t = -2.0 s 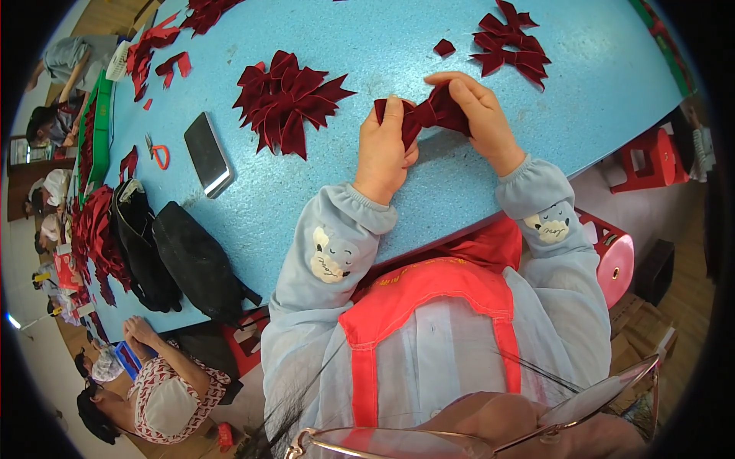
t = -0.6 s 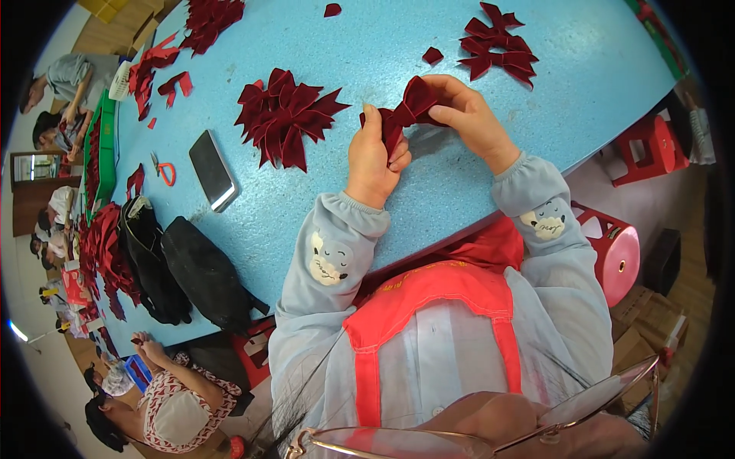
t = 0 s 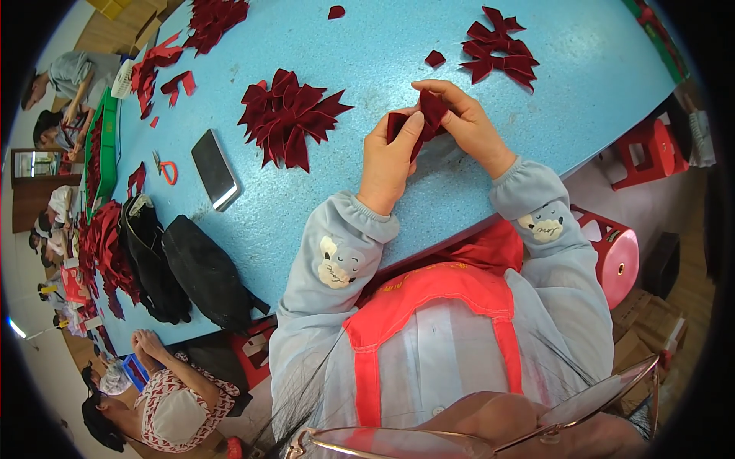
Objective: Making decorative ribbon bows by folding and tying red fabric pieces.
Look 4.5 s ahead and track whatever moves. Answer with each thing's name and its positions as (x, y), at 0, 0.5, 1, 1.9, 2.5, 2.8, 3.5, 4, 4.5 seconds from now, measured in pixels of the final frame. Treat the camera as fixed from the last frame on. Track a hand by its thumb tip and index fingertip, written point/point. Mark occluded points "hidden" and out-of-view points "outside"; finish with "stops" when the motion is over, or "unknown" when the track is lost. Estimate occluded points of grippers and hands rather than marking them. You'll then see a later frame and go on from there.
dark red velvet ribbon bow: (423, 124) (428, 127) (435, 131) (434, 131) (407, 120) (413, 112) (396, 115) (405, 111) (423, 106)
left hand: (414, 111)/(422, 118) (414, 114)/(427, 122) (419, 114)/(434, 120) (420, 117)/(431, 128) (365, 100)/(389, 102) (408, 110)/(408, 101) (394, 110)/(392, 106) (396, 112)/(394, 106) (384, 104)/(387, 101)
right hand: (437, 110)/(420, 88) (440, 103)/(432, 102) (442, 102)/(434, 101) (445, 105)/(444, 93) (426, 120)/(414, 108) (435, 105)/(426, 98) (418, 121)/(413, 124) (438, 104)/(428, 86) (444, 95)/(437, 88)

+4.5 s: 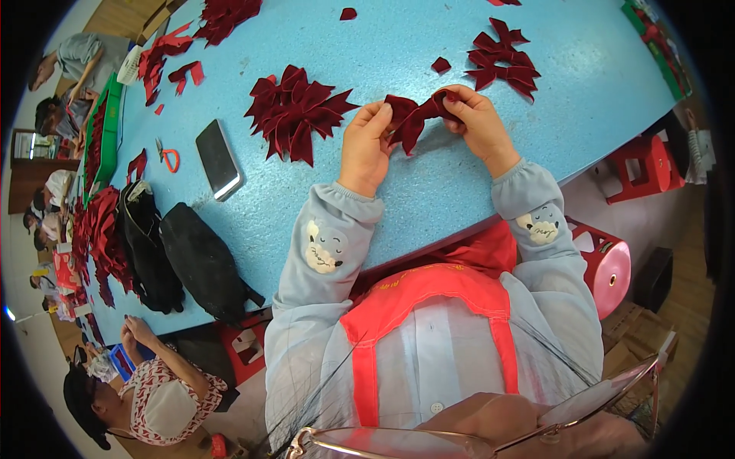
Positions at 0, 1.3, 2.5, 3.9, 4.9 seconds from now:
dark red velvet ribbon bow: (425, 110) (421, 119) (423, 128) (427, 131) (440, 137)
left hand: (388, 107)/(391, 104) (396, 137)/(391, 125) (376, 189)/(380, 177) (421, 168)/(425, 144) (409, 124)/(415, 124)
right hand: (446, 101)/(439, 94) (468, 105)/(466, 95) (499, 143)/(495, 133) (453, 100)/(458, 96) (471, 138)/(467, 110)

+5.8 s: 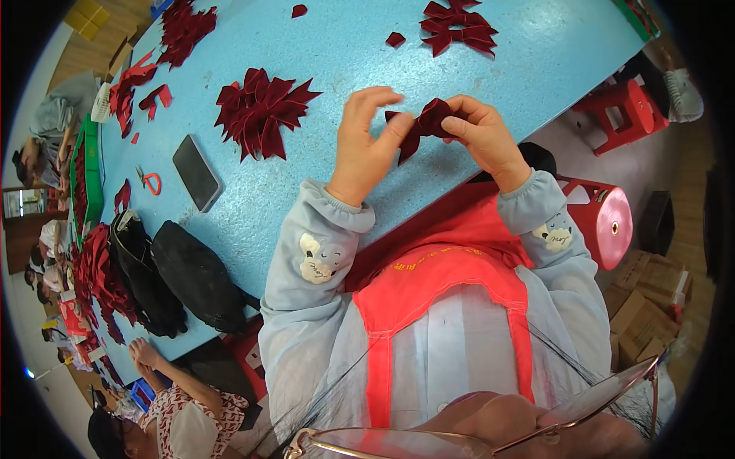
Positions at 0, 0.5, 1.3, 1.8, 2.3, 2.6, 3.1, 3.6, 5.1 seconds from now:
dark red velvet ribbon bow: (419, 125) (416, 128) (412, 131) (418, 136) (408, 134) (412, 136) (436, 133) (453, 148) (414, 133)
left hand: (402, 110)/(396, 100) (405, 111)/(404, 114) (398, 111)/(404, 116) (403, 116)/(413, 121) (392, 111)/(400, 113) (402, 118)/(400, 119) (420, 142)/(425, 137) (435, 159)/(437, 143) (419, 140)/(410, 119)
right hand: (447, 121)/(439, 110) (441, 128)/(445, 115) (429, 132)/(435, 121) (434, 127)/(435, 119) (438, 131)/(432, 111) (424, 131)/(421, 122) (459, 143)/(464, 142) (461, 146)/(466, 144) (429, 127)/(422, 122)

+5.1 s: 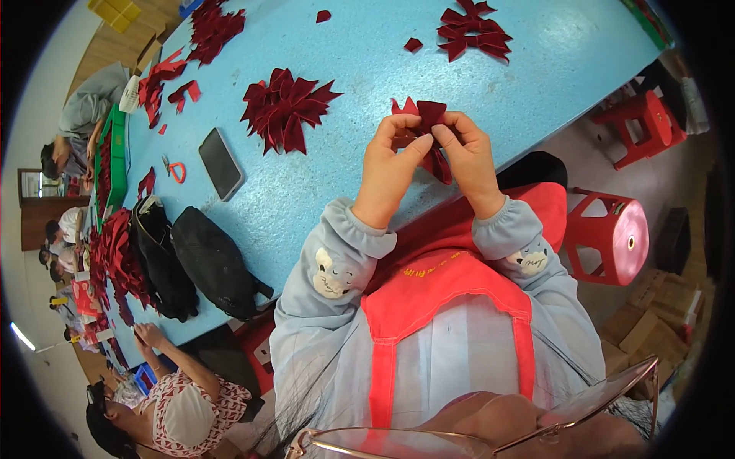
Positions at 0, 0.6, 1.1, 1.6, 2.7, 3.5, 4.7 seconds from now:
dark red velvet ribbon bow: (427, 133) (420, 131) (423, 136) (423, 139) (419, 136) (420, 136) (413, 129)
left hand: (431, 138)/(423, 119) (411, 124)/(407, 122) (417, 132)/(414, 126) (419, 134)/(416, 130) (406, 127)/(408, 121) (415, 129)/(414, 127) (414, 134)/(414, 114)
right hand: (441, 127)/(435, 122) (440, 121)/(435, 112) (430, 134)/(422, 121) (429, 148)/(423, 135) (420, 139)/(414, 124) (426, 127)/(425, 123) (451, 108)/(443, 97)

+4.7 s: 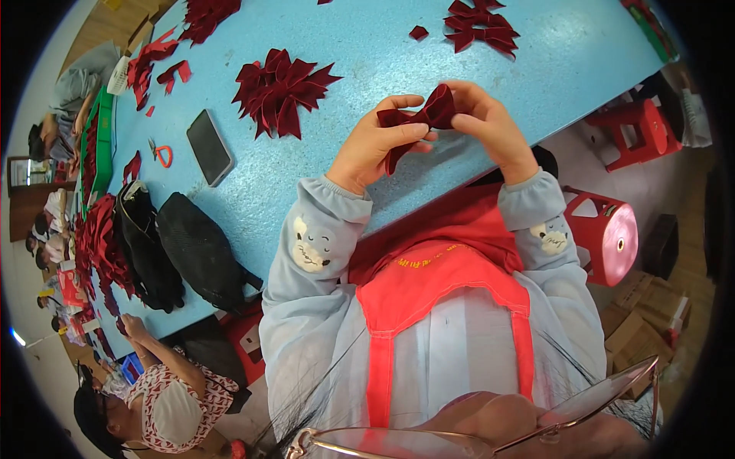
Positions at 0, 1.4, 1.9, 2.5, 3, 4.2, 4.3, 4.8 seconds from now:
dark red velvet ribbon bow: (419, 118) (418, 117) (414, 121) (421, 117) (439, 116) (421, 113) stops
left hand: (421, 123)/(420, 102) (404, 114)/(411, 109) (399, 107)/(400, 103) (383, 139)/(380, 126) (436, 95)/(427, 91) (378, 154)/(381, 144) (377, 150)/(379, 143) (383, 145)/(385, 137)
right hand: (460, 99)/(452, 88) (433, 99)/(424, 95) (422, 97)/(415, 90) (476, 95)/(474, 84) (459, 123)/(458, 113) (495, 111)/(496, 108) (495, 110)/(496, 107) (491, 105)/(490, 102)

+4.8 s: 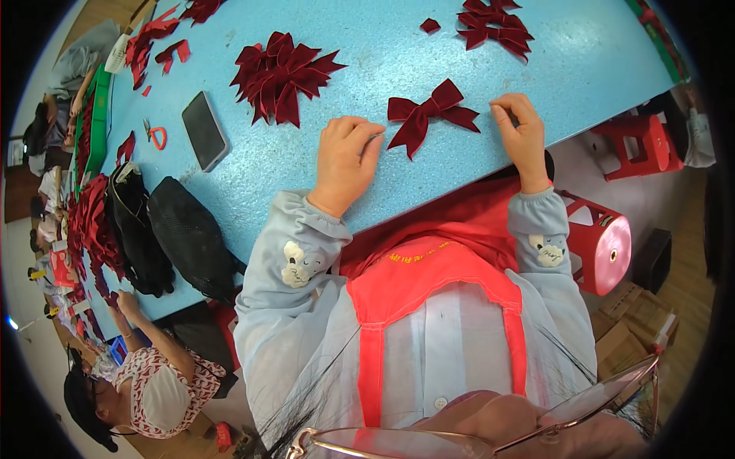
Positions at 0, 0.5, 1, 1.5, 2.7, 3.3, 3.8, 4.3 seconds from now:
dark red velvet ribbon bow: (427, 109) (439, 107) (444, 108) (433, 111) (439, 102) (410, 113) (284, 74) (291, 74)
left hand: (384, 140)/(386, 131) (438, 117)/(436, 104) (437, 118)/(438, 112) (428, 119)/(422, 103) (433, 105)/(422, 81) (381, 114)/(378, 94) (257, 90)/(246, 81) (283, 89)/(279, 78)
right hand: (497, 107)/(497, 104) (461, 105)/(454, 94) (464, 104)/(459, 98) (466, 94)/(464, 84) (455, 86)/(451, 83) (420, 88)/(417, 89) (297, 51)/(294, 40) (310, 49)/(307, 45)

